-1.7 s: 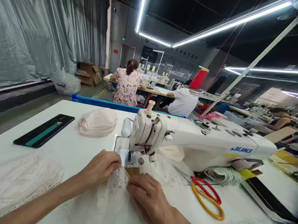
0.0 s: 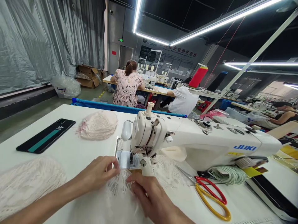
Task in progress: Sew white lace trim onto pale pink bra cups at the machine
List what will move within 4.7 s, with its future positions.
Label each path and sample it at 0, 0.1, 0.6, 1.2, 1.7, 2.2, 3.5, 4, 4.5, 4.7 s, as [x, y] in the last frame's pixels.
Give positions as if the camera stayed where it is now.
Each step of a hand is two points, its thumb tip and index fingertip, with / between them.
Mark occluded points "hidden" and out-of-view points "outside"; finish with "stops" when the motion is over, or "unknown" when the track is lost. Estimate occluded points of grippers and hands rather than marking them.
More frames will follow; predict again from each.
pale pink bra cup with white lace trim: [116, 194] [117, 195] [118, 193] [121, 189] [129, 186] [131, 177] [131, 173] [131, 174] [132, 173] [132, 169]
left hand: [120, 167]/[117, 174] [118, 170]/[117, 174] [117, 173]/[120, 171] [116, 167]/[122, 170] [124, 172]/[129, 174] unknown
right hand: [135, 185]/[128, 185] [134, 185]/[127, 185] [133, 191]/[127, 183] [128, 184]/[130, 175] [140, 179]/[135, 181] [135, 174]/[137, 166] [138, 192]/[138, 199] [136, 195]/[139, 202] [133, 205]/[140, 203] [135, 213]/[138, 198]

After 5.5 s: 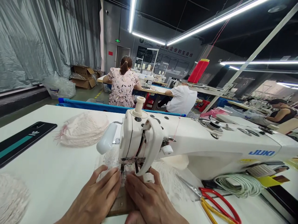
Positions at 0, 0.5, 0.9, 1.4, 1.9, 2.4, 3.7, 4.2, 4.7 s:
pale pink bra cup with white lace trim: [116, 167] [116, 167] [116, 165] outside outside hidden hidden hidden hidden
left hand: [115, 187]/[124, 182] [112, 194]/[122, 188] [115, 186]/[122, 180] unknown
right hand: [119, 222]/[125, 181] [129, 223]/[127, 186] [126, 220]/[128, 181] outside/[122, 211] outside unknown

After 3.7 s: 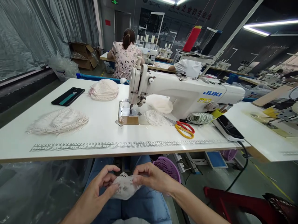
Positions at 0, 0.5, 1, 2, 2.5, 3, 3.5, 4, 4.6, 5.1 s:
pale pink bra cup with white lace trim: [124, 187] [124, 186] [125, 193] [124, 196] [126, 194] [126, 195] [124, 191] [122, 196] stops
left hand: [118, 178]/[120, 171] [121, 175]/[119, 186] [125, 186]/[125, 182] [127, 185]/[121, 197] [126, 190]/[123, 195] [126, 186]/[125, 195] [126, 190]/[126, 191] [127, 185]/[124, 196] stops
right hand: [131, 180]/[134, 186] [135, 185]/[136, 187] [135, 195]/[135, 194] [132, 204]/[134, 198] [132, 192]/[135, 196] [132, 194]/[135, 196] [125, 189]/[132, 188] [126, 185]/[125, 185] [127, 184]/[125, 190] [126, 184]/[127, 186]

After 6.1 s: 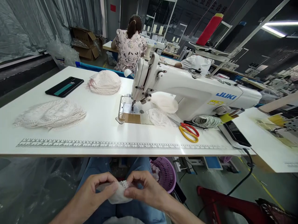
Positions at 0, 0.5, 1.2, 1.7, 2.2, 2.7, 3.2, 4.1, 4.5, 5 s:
pale pink bra cup with white lace trim: [119, 192] [112, 130] [126, 114] [130, 112] [131, 109] [130, 105] [129, 104] [132, 113] [131, 111] [127, 106]
left hand: [119, 182]/[119, 192] [130, 115]/[127, 119] unknown
right hand: [120, 196]/[126, 192] [136, 127]/[137, 133] [137, 119]/[135, 117] [136, 119]/[135, 114] [137, 115]/[136, 113] [139, 113]/[137, 113] [138, 113]/[135, 112] [137, 117]/[136, 112] [137, 115]/[136, 110] [139, 119]/[138, 118]

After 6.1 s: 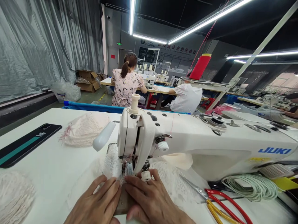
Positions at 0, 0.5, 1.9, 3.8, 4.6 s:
pale pink bra cup with white lace trim: [105, 170] [105, 168] hidden outside outside
left hand: [126, 214]/[124, 191] [123, 200]/[120, 182] unknown

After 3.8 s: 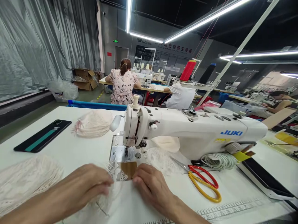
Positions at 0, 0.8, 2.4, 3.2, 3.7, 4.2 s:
pale pink bra cup with white lace trim: [106, 190] [107, 186] [100, 166] [108, 151] [109, 148] [110, 147]
right hand: [135, 177]/[134, 185] [122, 183]/[122, 170] [129, 181]/[130, 171] [128, 181]/[128, 165] [130, 179]/[129, 164] [130, 170]/[128, 165]

